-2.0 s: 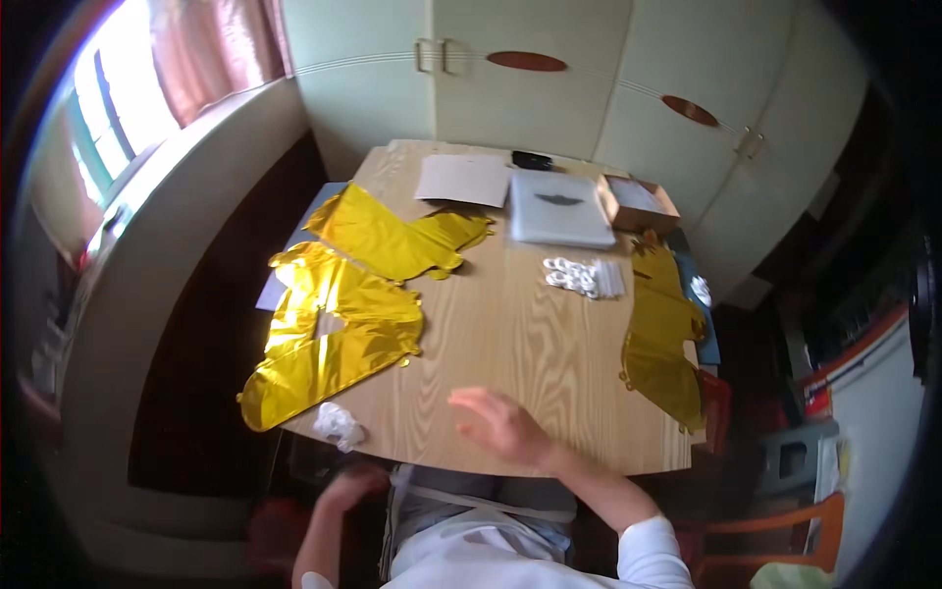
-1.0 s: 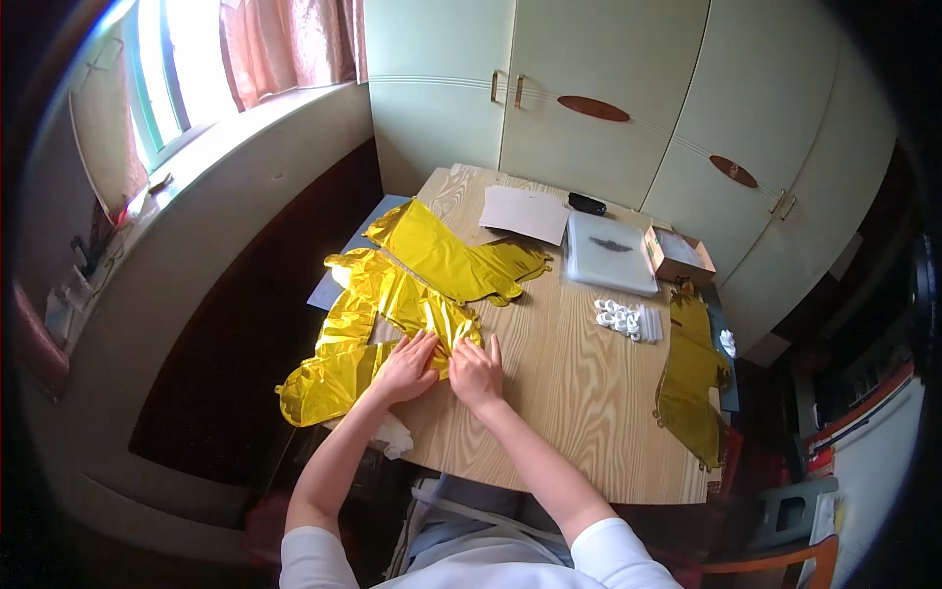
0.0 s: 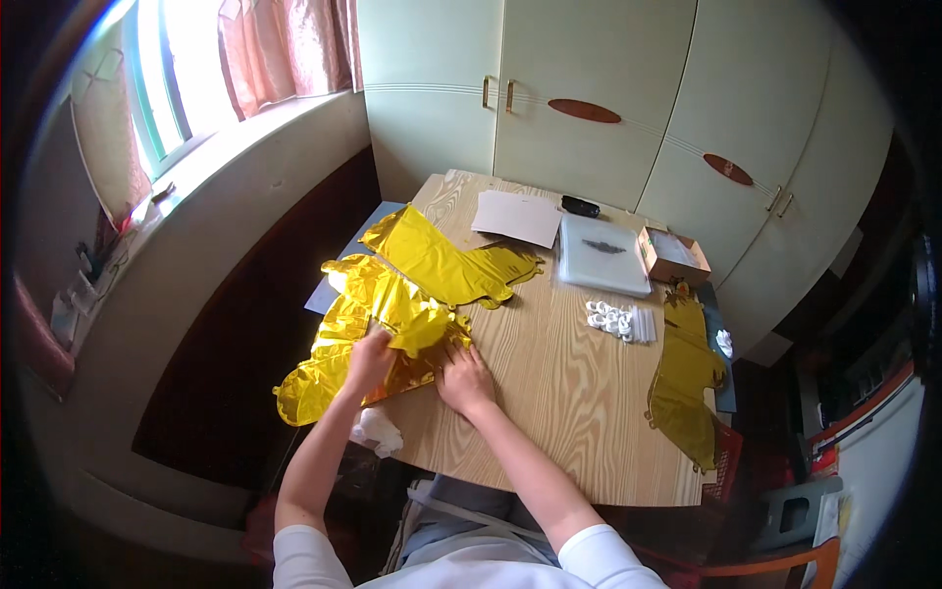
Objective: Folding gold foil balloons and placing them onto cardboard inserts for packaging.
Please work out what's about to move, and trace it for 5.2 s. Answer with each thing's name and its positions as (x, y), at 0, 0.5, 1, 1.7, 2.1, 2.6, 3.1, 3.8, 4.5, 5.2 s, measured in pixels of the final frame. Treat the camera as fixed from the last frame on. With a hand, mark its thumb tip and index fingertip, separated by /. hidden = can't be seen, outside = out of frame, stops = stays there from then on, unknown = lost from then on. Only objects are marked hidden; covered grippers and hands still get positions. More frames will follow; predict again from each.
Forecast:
gold foil letter A balloon: (375, 327) (330, 326) (230, 317) (501, 376) (507, 389) (558, 384) (574, 394) (584, 385) stops
left hand: (391, 348)/(390, 342) (268, 319)/(265, 319) (170, 291)/(167, 297) (455, 474)/(487, 463) (481, 252)/(475, 258) (517, 321)/(508, 321) (522, 425)/(526, 379) (490, 454)/(494, 419) (490, 457)/(495, 423) (642, 423)/(652, 403)
right hand: (438, 370)/(443, 346) (418, 376)/(429, 341) (429, 375)/(442, 339) (477, 372)/(538, 312) (618, 429)/(664, 335) (623, 419)/(627, 400) (633, 425)/(640, 410) (669, 475)/(676, 466) (657, 417)/(677, 396) (678, 406)/(678, 409)

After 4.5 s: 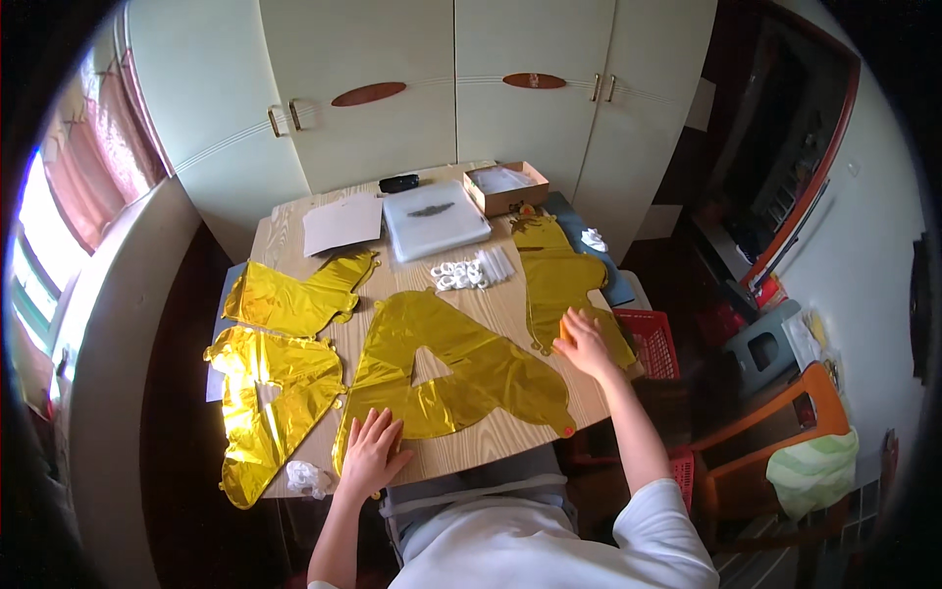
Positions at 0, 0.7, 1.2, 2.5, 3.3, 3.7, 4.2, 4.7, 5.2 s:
gold foil shaped balloon: (571, 299) (573, 305) (579, 304) (693, 277) (651, 320) (518, 381) (464, 365) (455, 375) (447, 377)
left hand: (410, 453)/(398, 422) (538, 354)/(539, 331) (567, 318)/(560, 287) (553, 283)/(551, 265) (556, 267)/(544, 261) (522, 342)/(513, 324) (394, 330)/(378, 305) (415, 366)/(390, 327) (422, 379)/(403, 341)
right hand: (554, 339)/(565, 311) (570, 320)/(573, 322) (589, 271)/(586, 274) (724, 298)/(715, 288) (631, 338)/(634, 328) (510, 455)/(509, 444) (464, 451)/(462, 443) (506, 399)/(505, 379) (497, 377)/(493, 356)

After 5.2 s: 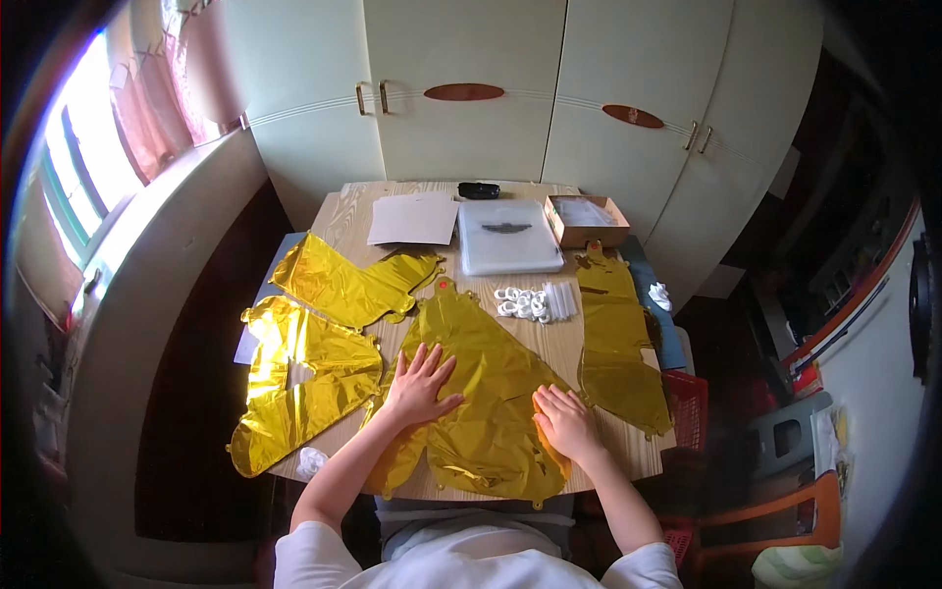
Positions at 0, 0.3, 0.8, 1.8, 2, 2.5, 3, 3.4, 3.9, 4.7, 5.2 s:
gold foil shaped balloon: (350, 284) (350, 284) (350, 284) (343, 279) (343, 282) (344, 279) (344, 279) (343, 279) (339, 275) (270, 256) (285, 271)
left hand: (461, 398)/(451, 356) (466, 403)/(455, 361) (464, 401)/(456, 357) (345, 327)/(345, 313) (351, 326)/(352, 320) (351, 308)/(346, 310) (348, 306)/(346, 306) (349, 312)/(348, 311) (348, 305)/(346, 303) (244, 218)/(242, 206) (281, 225)/(277, 211)
right hand: (535, 415)/(537, 392) (534, 420)/(539, 395) (537, 421)/(540, 396) (379, 322)/(377, 316) (382, 319)/(382, 317) (375, 313)/(377, 301) (378, 319)/(378, 314) (371, 309)/(377, 304) (367, 322)/(364, 311) (375, 311)/(385, 286) (306, 365)/(342, 277)

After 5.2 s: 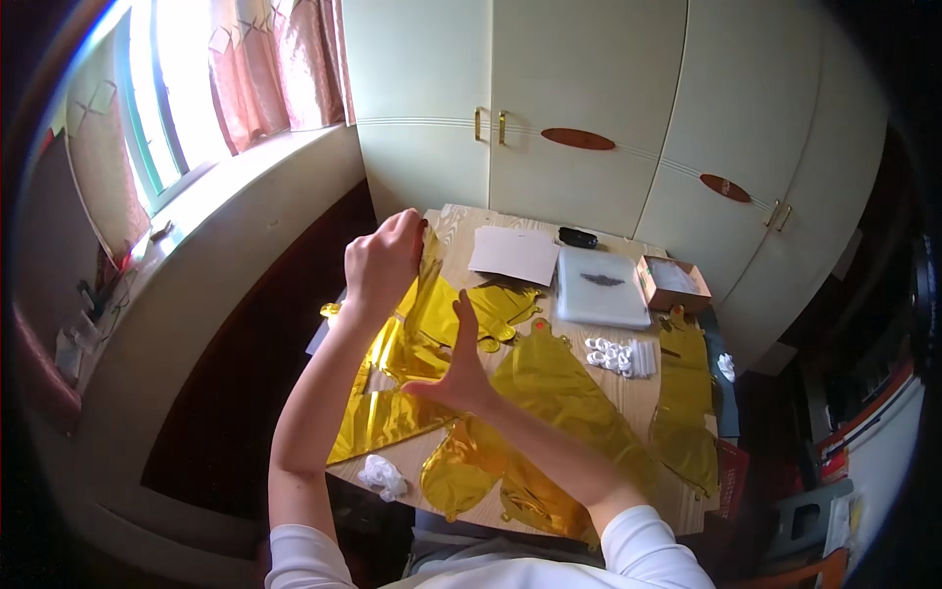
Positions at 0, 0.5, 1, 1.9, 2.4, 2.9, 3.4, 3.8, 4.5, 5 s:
gold foil shaped balloon: (417, 280) (535, 337) (624, 346) (580, 438) (561, 438) stops
left hand: (415, 232)/(415, 217) (480, 276)/(472, 268) (518, 324)/(518, 317) (519, 392)/(531, 371) (510, 415)/(504, 385) (500, 436)/(493, 402) (534, 445)/(537, 404) stops
right hand: (405, 374)/(463, 297) (582, 307)/(584, 294) (696, 330)/(692, 316) (566, 545)/(569, 517) (575, 410)/(584, 385) (563, 417)/(570, 390) (573, 414)/(583, 384) (571, 416)/(581, 385) (568, 424)/(573, 394) (568, 426)/(573, 397)

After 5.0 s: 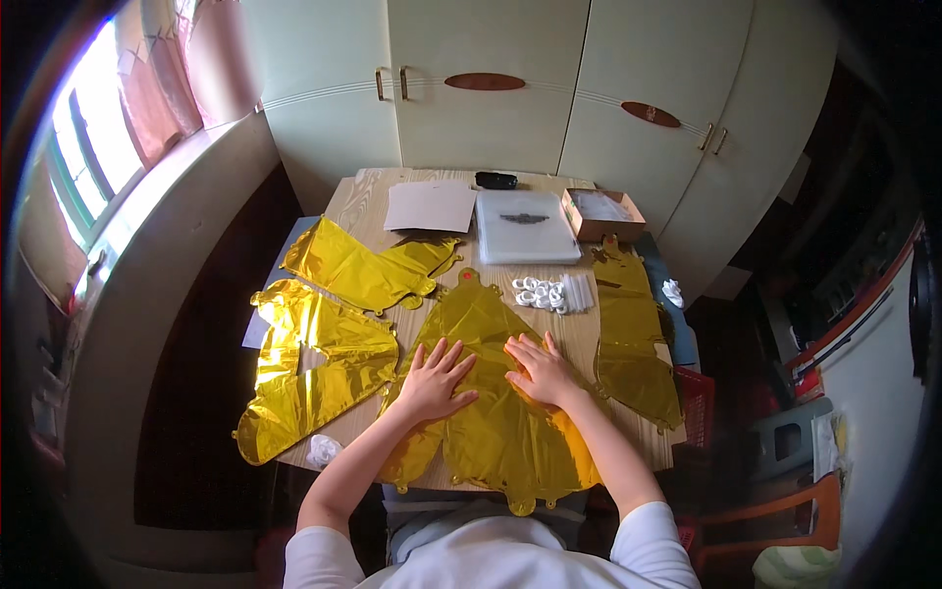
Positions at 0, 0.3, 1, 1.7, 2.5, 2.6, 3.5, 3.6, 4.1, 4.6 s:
right hand: (508, 374)/(508, 344) (508, 376)/(507, 344) (492, 351)/(497, 325) (449, 291)/(451, 287) (477, 282)/(473, 271) (498, 303)/(494, 289) (532, 401)/(535, 372) (533, 393)/(541, 364) (532, 373)/(548, 345) (535, 369)/(549, 353)

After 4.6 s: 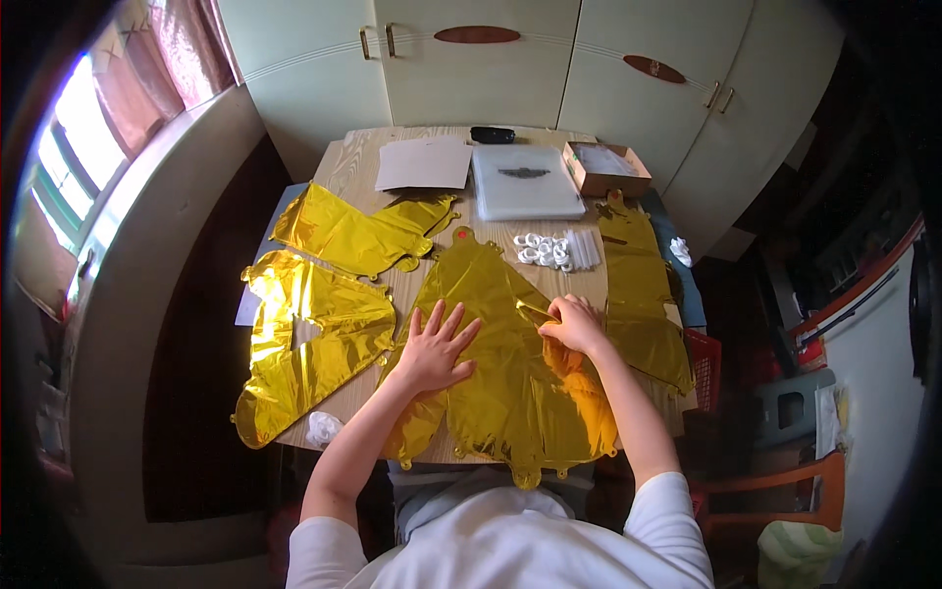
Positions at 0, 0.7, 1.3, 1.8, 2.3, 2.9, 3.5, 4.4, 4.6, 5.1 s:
right hand: (539, 331)/(554, 313) (543, 352)/(542, 343) (513, 362)/(506, 318) (515, 368)/(501, 300) (513, 367)/(501, 294) (560, 449)/(563, 406) (582, 467)/(580, 470) (492, 473)/(491, 457) (524, 443)/(522, 418) (518, 452)/(520, 410)

